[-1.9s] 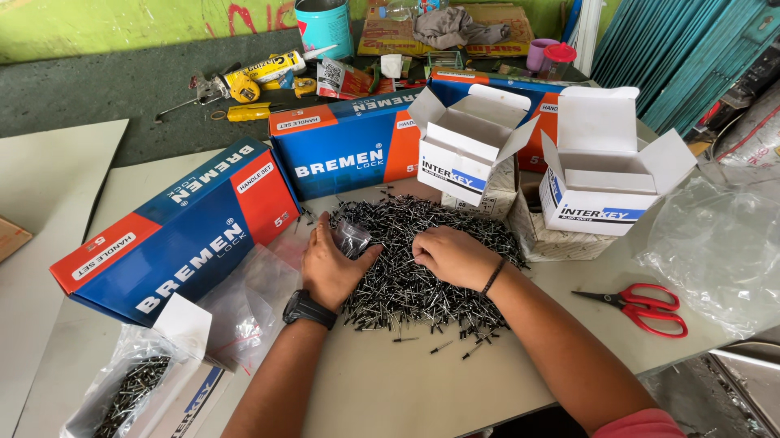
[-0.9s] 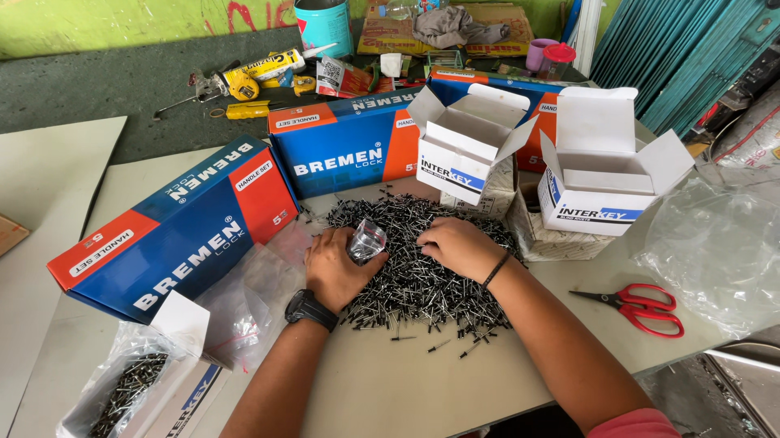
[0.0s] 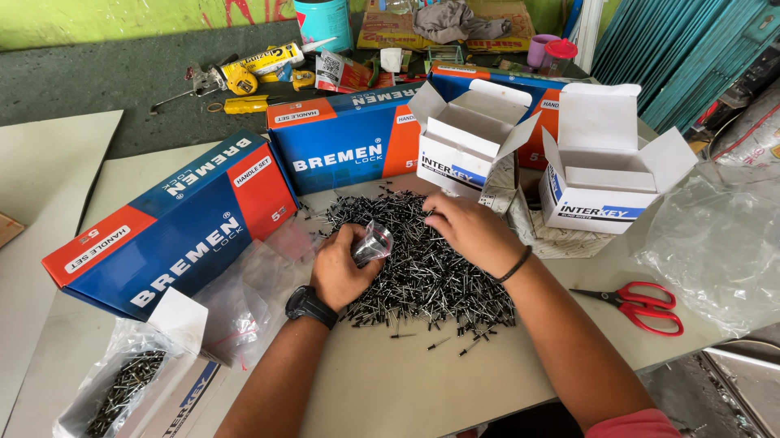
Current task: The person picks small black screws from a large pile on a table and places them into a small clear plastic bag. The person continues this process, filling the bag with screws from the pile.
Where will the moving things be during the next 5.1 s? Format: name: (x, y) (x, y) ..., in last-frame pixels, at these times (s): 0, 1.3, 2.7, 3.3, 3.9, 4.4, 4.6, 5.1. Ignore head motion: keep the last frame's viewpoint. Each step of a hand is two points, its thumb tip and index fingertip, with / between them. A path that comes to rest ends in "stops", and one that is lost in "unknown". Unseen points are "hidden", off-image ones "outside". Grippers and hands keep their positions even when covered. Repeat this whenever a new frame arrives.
small black screw with silver stem: hidden hidden hidden hidden hidden (435, 251) (423, 244) (420, 211)
right hand: (431, 219)/(426, 209) (401, 219)/(392, 199) (437, 201)/(434, 196) (439, 251)/(438, 243) (437, 270)/(431, 264) (431, 254)/(433, 253) (430, 248)/(429, 244) (432, 219)/(426, 207)

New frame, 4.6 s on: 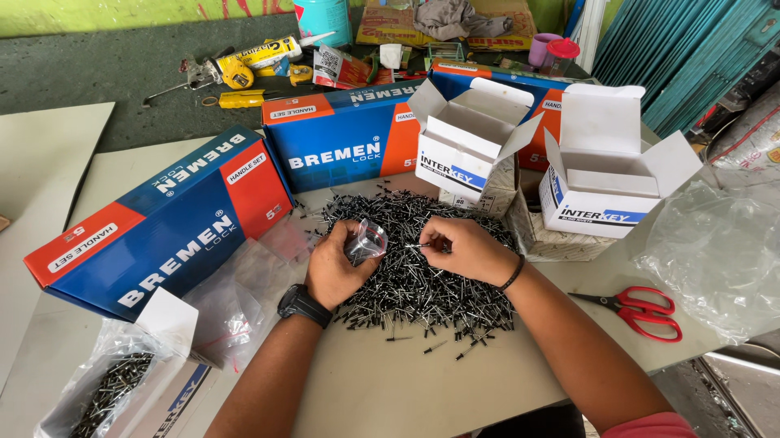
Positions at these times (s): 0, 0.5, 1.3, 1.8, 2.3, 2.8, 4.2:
small black screw with silver stem: (419, 246) (417, 212) hidden hidden hidden hidden hidden
right hand: (426, 250)/(425, 245) (428, 221)/(423, 208) (432, 245)/(428, 244) (435, 219)/(433, 207) (417, 222)/(410, 210) (458, 256)/(459, 255) (433, 226)/(426, 212)

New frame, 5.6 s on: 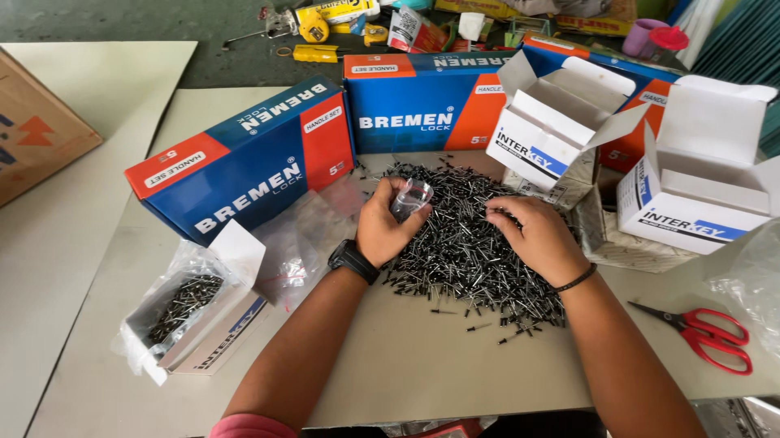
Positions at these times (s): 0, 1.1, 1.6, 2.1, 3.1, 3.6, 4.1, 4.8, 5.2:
small clear plastic bag: (411, 200) (422, 211) (433, 215) (430, 215) stops
small black screw with silver stem: hidden hidden hidden hidden (481, 208) (446, 195) hidden hidden hidden
left hand: (429, 209)/(408, 191) (442, 234)/(424, 195) (453, 236)/(438, 206) (453, 232)/(433, 204) stops
right hand: (492, 212)/(485, 203) (511, 202)/(500, 193) (530, 171)/(524, 157) (512, 154)/(491, 149) (484, 208)/(478, 207) (453, 190)/(447, 178) (479, 230)/(479, 232) (472, 184)/(475, 170) (470, 237)/(468, 221)

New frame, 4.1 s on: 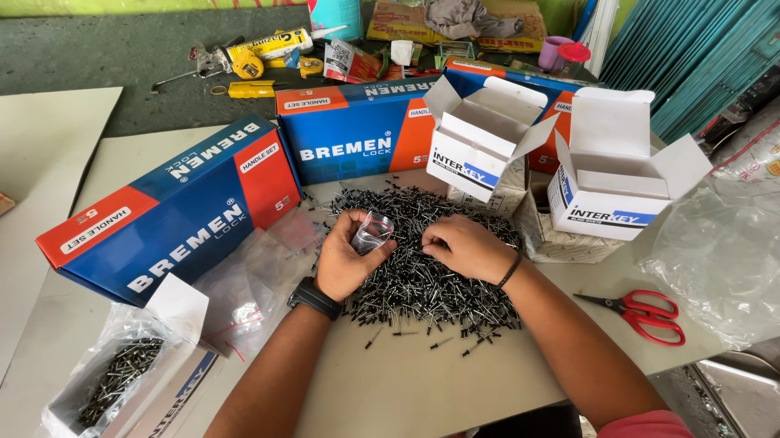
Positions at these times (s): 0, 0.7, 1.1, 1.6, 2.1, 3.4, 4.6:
right hand: (427, 247)/(429, 248) (412, 204)/(413, 190) (419, 255)/(416, 238) (433, 248)/(434, 246) (438, 253)/(437, 251) (428, 245)/(423, 243) (426, 253)/(424, 247)

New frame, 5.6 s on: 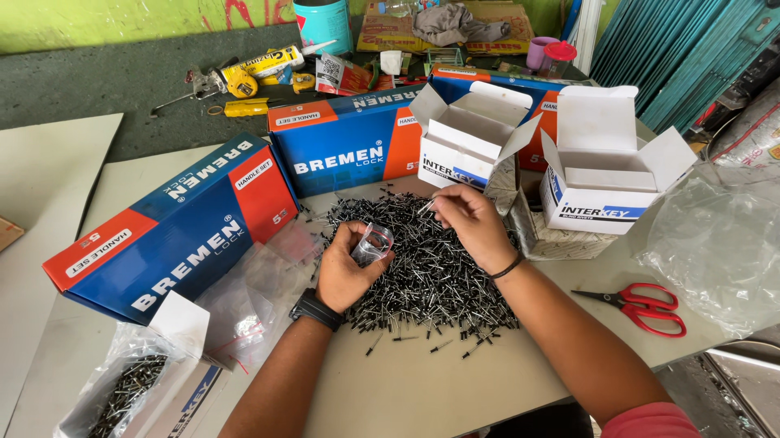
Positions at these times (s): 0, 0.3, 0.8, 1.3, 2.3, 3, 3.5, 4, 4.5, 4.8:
right hand: (439, 204)/(432, 198) (405, 224)/(396, 215) (419, 251)/(414, 253) (428, 234)/(423, 234) (416, 265)/(415, 265) (427, 239)/(425, 236) (424, 207)/(420, 199) (412, 264)/(412, 255) (421, 232)/(418, 230) (425, 218)/(419, 216)

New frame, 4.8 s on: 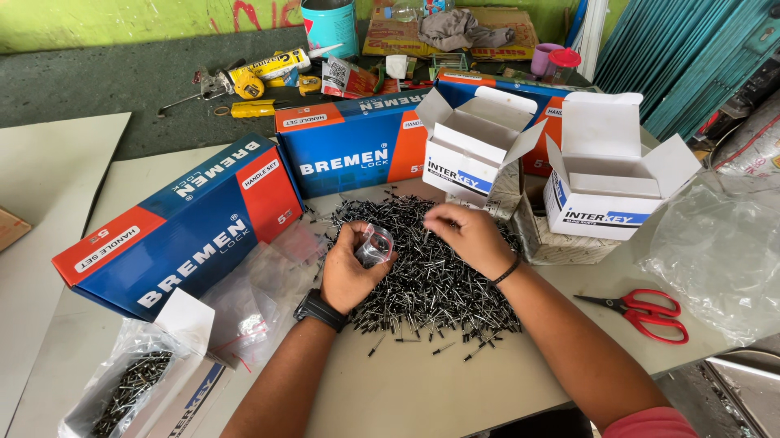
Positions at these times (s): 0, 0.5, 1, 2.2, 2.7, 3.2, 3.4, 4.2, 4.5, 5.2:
small black screw with silver stem: hidden hidden hidden (420, 235) (379, 231) hidden hidden hidden hidden hidden
right hand: (430, 221)/(424, 219) (413, 226)/(404, 218) (420, 261)/(423, 262) (429, 232)/(421, 220) (394, 231)/(380, 212) (423, 250)/(425, 254) (420, 260)/(420, 261) (424, 240)/(419, 239) (429, 240)/(424, 236) (429, 230)/(420, 224)

